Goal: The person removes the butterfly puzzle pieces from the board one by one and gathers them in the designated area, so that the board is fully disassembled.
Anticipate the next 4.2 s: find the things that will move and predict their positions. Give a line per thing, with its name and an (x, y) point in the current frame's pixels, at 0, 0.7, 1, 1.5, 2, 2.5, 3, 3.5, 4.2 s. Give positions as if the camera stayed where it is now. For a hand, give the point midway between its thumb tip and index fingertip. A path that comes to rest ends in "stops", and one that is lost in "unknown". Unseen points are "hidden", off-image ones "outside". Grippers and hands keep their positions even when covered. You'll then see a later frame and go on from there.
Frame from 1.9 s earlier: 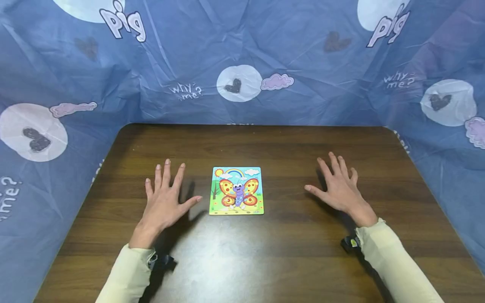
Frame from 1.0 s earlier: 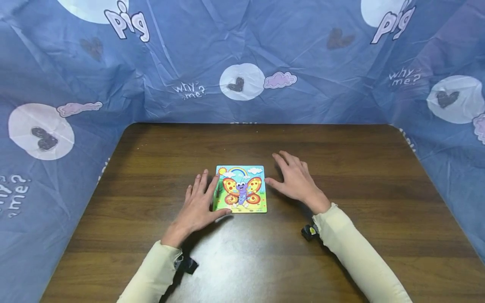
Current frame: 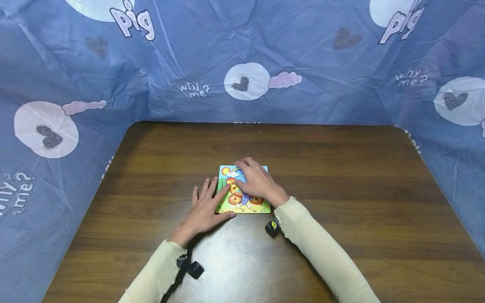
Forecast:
right hand: (232, 171) (227, 173) (227, 173) (228, 173) (227, 173) (226, 174) (221, 173) stops

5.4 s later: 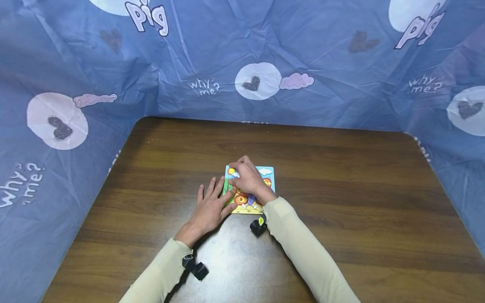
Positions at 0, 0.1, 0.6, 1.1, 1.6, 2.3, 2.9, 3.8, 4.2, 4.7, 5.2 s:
puzzle piece with yellow sun: (233, 173) (234, 173) (234, 172) (236, 171) (238, 169) (250, 168) (271, 167) (291, 171) stops
right hand: (227, 172) (227, 172) (227, 172) (230, 173) (233, 171) (244, 169) (263, 169) (282, 170) stops

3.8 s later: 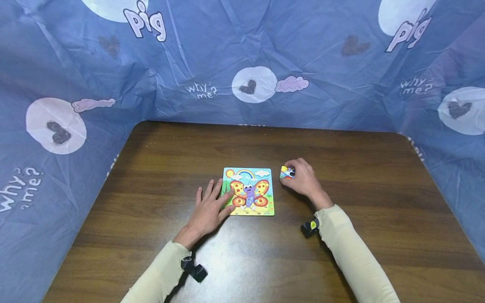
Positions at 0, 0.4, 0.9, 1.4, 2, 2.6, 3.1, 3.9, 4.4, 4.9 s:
right hand: (280, 171) (282, 172) (281, 172) (280, 170) (279, 168) (264, 164) (247, 169) (233, 177) stops

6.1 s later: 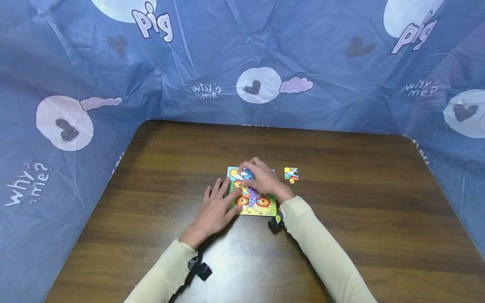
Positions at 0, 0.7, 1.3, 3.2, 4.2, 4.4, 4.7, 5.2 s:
puzzle piece with rainbow: (247, 174) (247, 173) (251, 169) (306, 170) (312, 172) stops
left hand: (240, 195) (249, 198) stops
right hand: (237, 176) (238, 176) (240, 171) (294, 171) (299, 174) (299, 172) (295, 164) (273, 165)

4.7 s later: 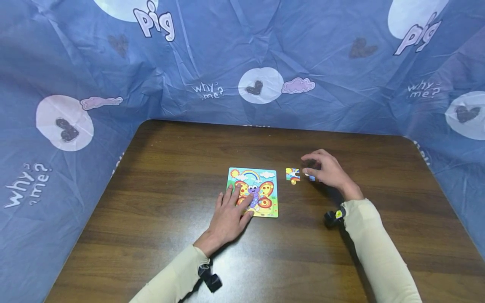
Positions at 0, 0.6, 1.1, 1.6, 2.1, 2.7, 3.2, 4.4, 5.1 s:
puzzle piece with cloud and wing tip: (268, 177) (268, 177) (268, 177) (266, 177) (267, 179) (267, 179) (267, 179) (273, 177) (294, 176)
right hand: (297, 164) (275, 166) (258, 173) (255, 178) (256, 182) (255, 184) (257, 185) (262, 180) (281, 178)

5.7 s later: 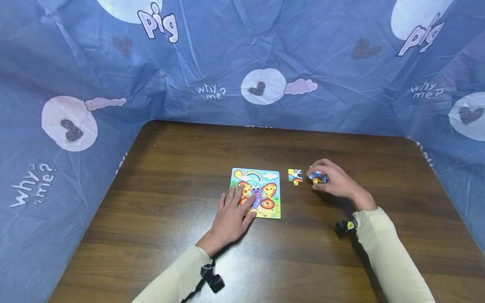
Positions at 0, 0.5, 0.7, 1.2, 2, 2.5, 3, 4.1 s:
puzzle piece with cloud and wing tip: (318, 178) (333, 179) (338, 180) (343, 179) stops
right hand: (304, 179) (320, 181) (324, 182) (329, 182) (331, 183) (330, 181) (320, 175) (253, 176)

